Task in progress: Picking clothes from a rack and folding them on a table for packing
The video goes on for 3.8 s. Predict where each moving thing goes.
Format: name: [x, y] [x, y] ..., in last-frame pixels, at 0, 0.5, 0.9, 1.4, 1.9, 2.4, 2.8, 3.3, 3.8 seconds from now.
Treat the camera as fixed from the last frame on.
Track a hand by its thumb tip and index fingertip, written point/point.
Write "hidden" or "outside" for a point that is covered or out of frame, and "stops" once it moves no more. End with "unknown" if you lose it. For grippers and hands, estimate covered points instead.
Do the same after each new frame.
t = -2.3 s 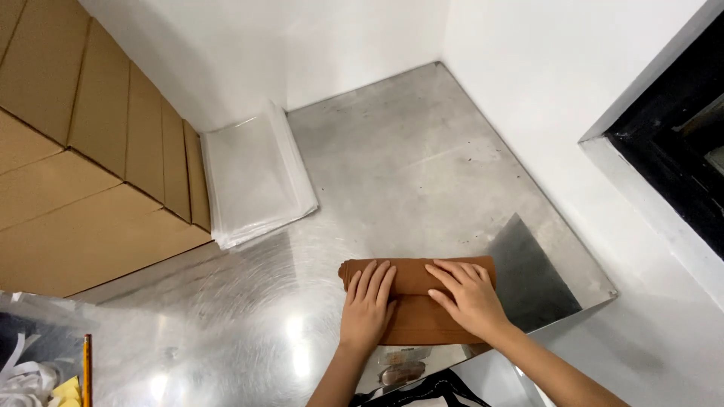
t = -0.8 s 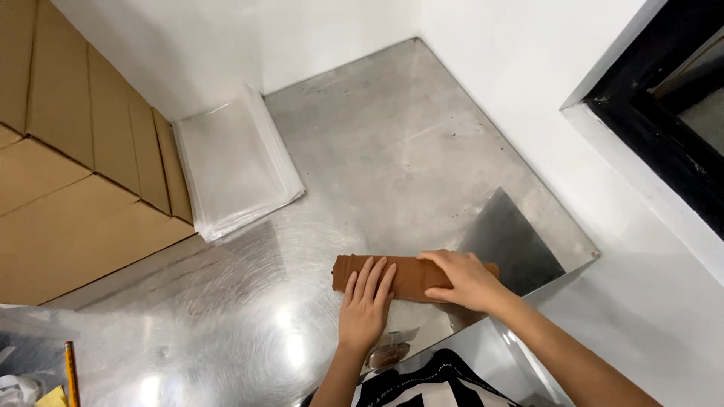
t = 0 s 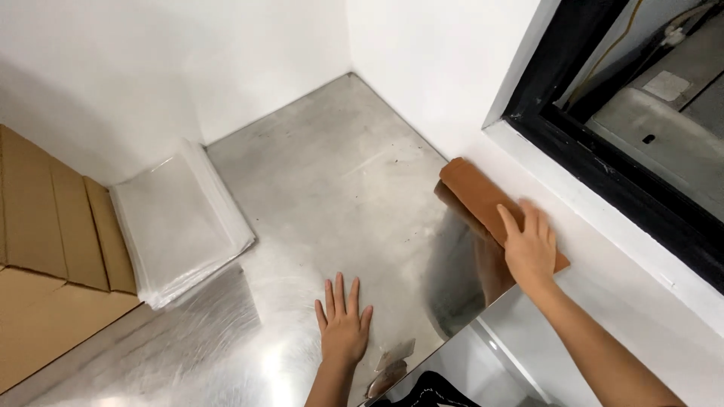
left hand: [368, 306]/[356, 278] [363, 307]/[355, 284] [290, 383]/[293, 377] outside unknown
right hand: [508, 234]/[499, 205] [459, 237]/[459, 217] [355, 295]/[346, 284] outside outside unknown

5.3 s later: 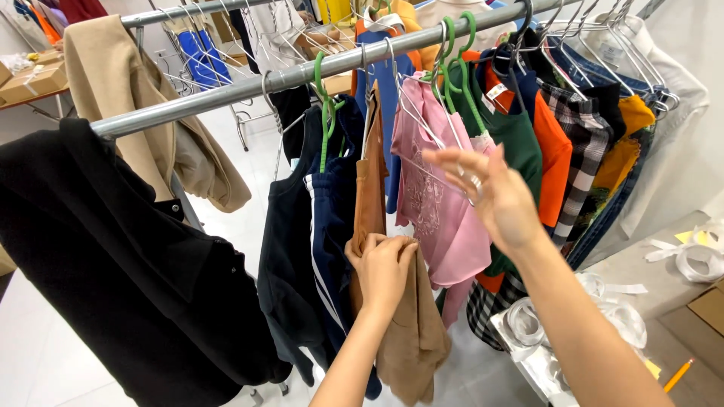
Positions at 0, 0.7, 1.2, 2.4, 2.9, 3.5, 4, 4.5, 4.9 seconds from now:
tan patterned T-shirt: [407, 322] [424, 348] outside outside outside outside outside outside hidden
silver wire hanger: [416, 136] [395, 148] [395, 148] hidden hidden hidden hidden hidden hidden
left hand: [415, 245]/[411, 243] [425, 321]/[436, 319] outside outside unknown
right hand: [502, 145]/[439, 149] [436, 342]/[443, 346] outside unknown

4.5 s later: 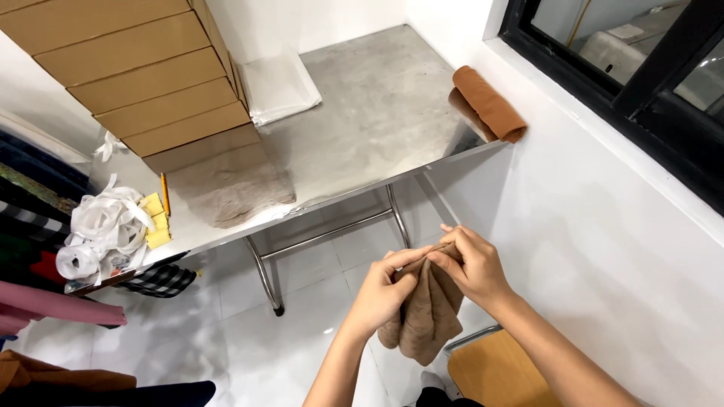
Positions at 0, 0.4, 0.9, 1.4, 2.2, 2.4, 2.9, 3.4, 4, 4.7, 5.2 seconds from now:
tan patterned T-shirt: [425, 305] [433, 297] [439, 296] [466, 280] [455, 272] [452, 257] [471, 223] [443, 155] [379, 89] [374, 107] [372, 99]
left hand: [409, 278]/[437, 249] [395, 282]/[400, 278] [410, 284]/[405, 270] [394, 300]/[398, 299] [356, 269]/[360, 267] [357, 266]/[361, 261] [342, 228]/[335, 218] [302, 156]/[304, 154] [270, 86]/[271, 85] [291, 115]/[292, 117] [313, 124]/[306, 121]
right hand: [434, 255]/[445, 250] [438, 250]/[454, 248] [444, 250]/[458, 248] [507, 210]/[516, 221] [546, 222]/[543, 215] [541, 209]/[541, 202] [536, 158]/[540, 153] [491, 88]/[497, 82] [403, 24]/[410, 21] [380, 80]/[383, 78] [350, 115]/[344, 114]

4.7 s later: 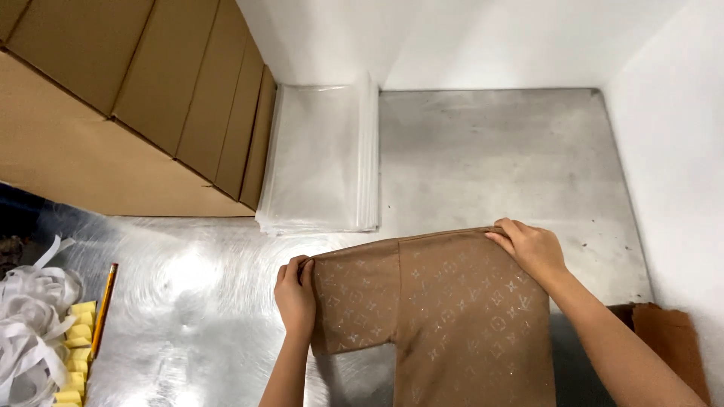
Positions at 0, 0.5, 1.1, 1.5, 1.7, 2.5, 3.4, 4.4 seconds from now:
tan patterned T-shirt: [452, 311] [453, 310] [451, 353] [468, 389] [483, 390] [475, 330] [484, 333] [477, 340]
left hand: [306, 265]/[309, 262] [333, 310]/[326, 286] [339, 345]/[322, 287] outside/[508, 390] [454, 390]/[461, 357] [421, 253]/[417, 242] [423, 287]/[423, 273] [418, 266]/[423, 250]
right hand: [490, 235]/[498, 229] [399, 326]/[391, 311] [418, 343]/[421, 310] [551, 396]/[546, 369] [589, 404]/[587, 384] [535, 255]/[545, 253] [555, 295]/[554, 282] [526, 275]/[524, 266]

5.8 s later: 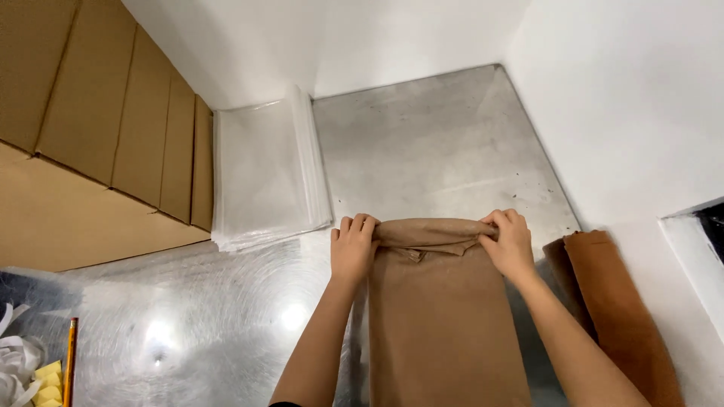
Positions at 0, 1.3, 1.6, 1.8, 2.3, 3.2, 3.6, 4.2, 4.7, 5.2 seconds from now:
tan patterned T-shirt: [439, 300] [439, 332] [442, 351] [446, 354] [447, 339] [434, 325] [443, 335] [445, 358] [441, 376] [433, 369]
left hand: [376, 245]/[374, 231] [373, 290]/[381, 276] [378, 343]/[386, 322] [380, 345]/[388, 324] [388, 302]/[385, 290] [379, 329]/[391, 304] [392, 340]/[395, 316] [425, 336]/[418, 323] [418, 399]/[423, 369] [418, 341]/[416, 326]
right hand: [481, 241]/[483, 229] [471, 293]/[467, 273] [464, 335]/[475, 327] [448, 321]/[449, 291] [451, 300]/[431, 273] [440, 297]/[436, 278] [432, 309]/[431, 281] [438, 374]/[433, 357] [443, 368]/[435, 336] [422, 379]/[430, 344]

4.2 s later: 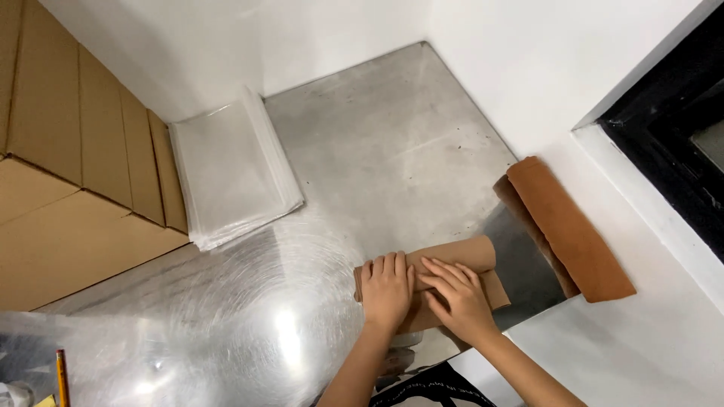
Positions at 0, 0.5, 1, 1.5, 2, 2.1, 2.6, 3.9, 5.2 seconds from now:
tan patterned T-shirt: [430, 274] [431, 293] [422, 286] [426, 289] [531, 227] [533, 227] [546, 238] hidden hidden
left hand: [410, 265]/[402, 257] [416, 318]/[413, 288] [405, 269]/[401, 259] [403, 294]/[405, 271] [392, 278]/[391, 254] [393, 279]/[392, 254] [372, 276]/[371, 259] outside outside
right hand: [428, 292]/[421, 280] [433, 297]/[420, 270] [416, 304]/[416, 271] [441, 303]/[438, 273] [540, 252]/[558, 229] [538, 249]/[552, 223] [479, 227]/[480, 205] outside unknown

